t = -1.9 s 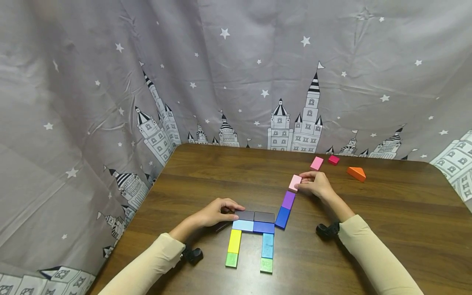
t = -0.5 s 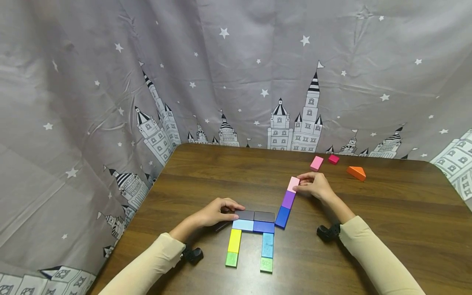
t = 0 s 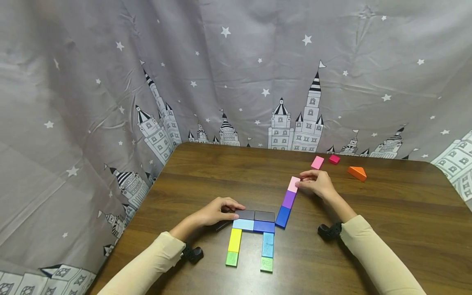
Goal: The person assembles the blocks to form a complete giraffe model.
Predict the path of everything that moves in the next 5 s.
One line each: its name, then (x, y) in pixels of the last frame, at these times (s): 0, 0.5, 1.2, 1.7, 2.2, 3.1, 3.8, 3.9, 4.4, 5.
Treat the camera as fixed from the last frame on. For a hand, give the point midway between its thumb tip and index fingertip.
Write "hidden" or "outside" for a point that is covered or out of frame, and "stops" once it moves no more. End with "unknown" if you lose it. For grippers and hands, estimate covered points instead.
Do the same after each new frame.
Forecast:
bright pink rectangular block: (317, 163) (317, 163) (317, 163) (317, 163) (316, 163) (308, 164) (302, 168) (302, 169) stops
right hand: (290, 180) (301, 172) (310, 164) (309, 163) (308, 163) (300, 165) (293, 169) stops

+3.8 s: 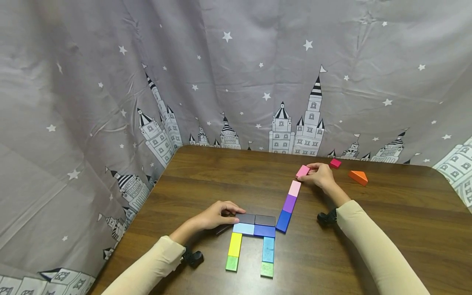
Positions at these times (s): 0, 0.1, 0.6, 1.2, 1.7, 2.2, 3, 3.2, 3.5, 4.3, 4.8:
right hand: (294, 173) (294, 173) (292, 173) (292, 174) (292, 174) (291, 174) (309, 165) (319, 164) (324, 164) stops

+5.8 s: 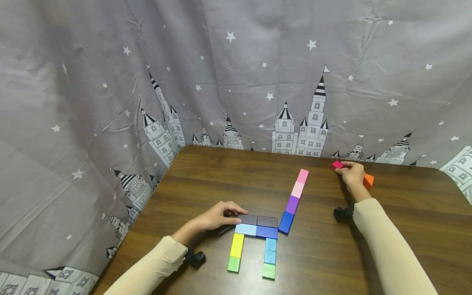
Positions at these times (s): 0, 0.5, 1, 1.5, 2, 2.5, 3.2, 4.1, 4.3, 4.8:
small red square block: (338, 165) (331, 165) (321, 165) (312, 165) (310, 166) stops
right hand: (329, 166) (322, 166) (313, 166) (305, 166) (303, 166) stops

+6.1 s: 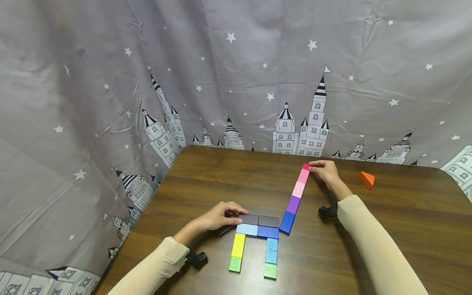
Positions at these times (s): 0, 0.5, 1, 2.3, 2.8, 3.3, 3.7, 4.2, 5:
orange triangular block: (367, 179) (367, 179) (367, 179) (367, 179) (366, 179) (368, 177) (368, 177) (366, 177) (352, 173)
right hand: (300, 166) (300, 166) (306, 163) (357, 168) (357, 173) (357, 178) (358, 180) (359, 177) (344, 173)

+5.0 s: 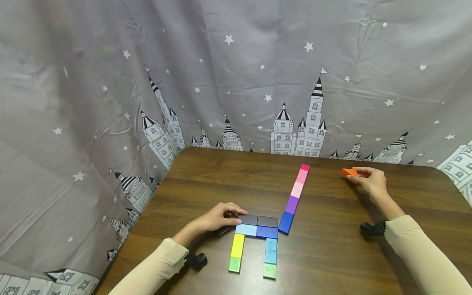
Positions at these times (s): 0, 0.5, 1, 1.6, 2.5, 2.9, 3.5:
orange triangular block: (350, 173) (339, 173) (328, 172) (319, 172) stops
right hand: (341, 172) (331, 172) (320, 172) (310, 171) stops

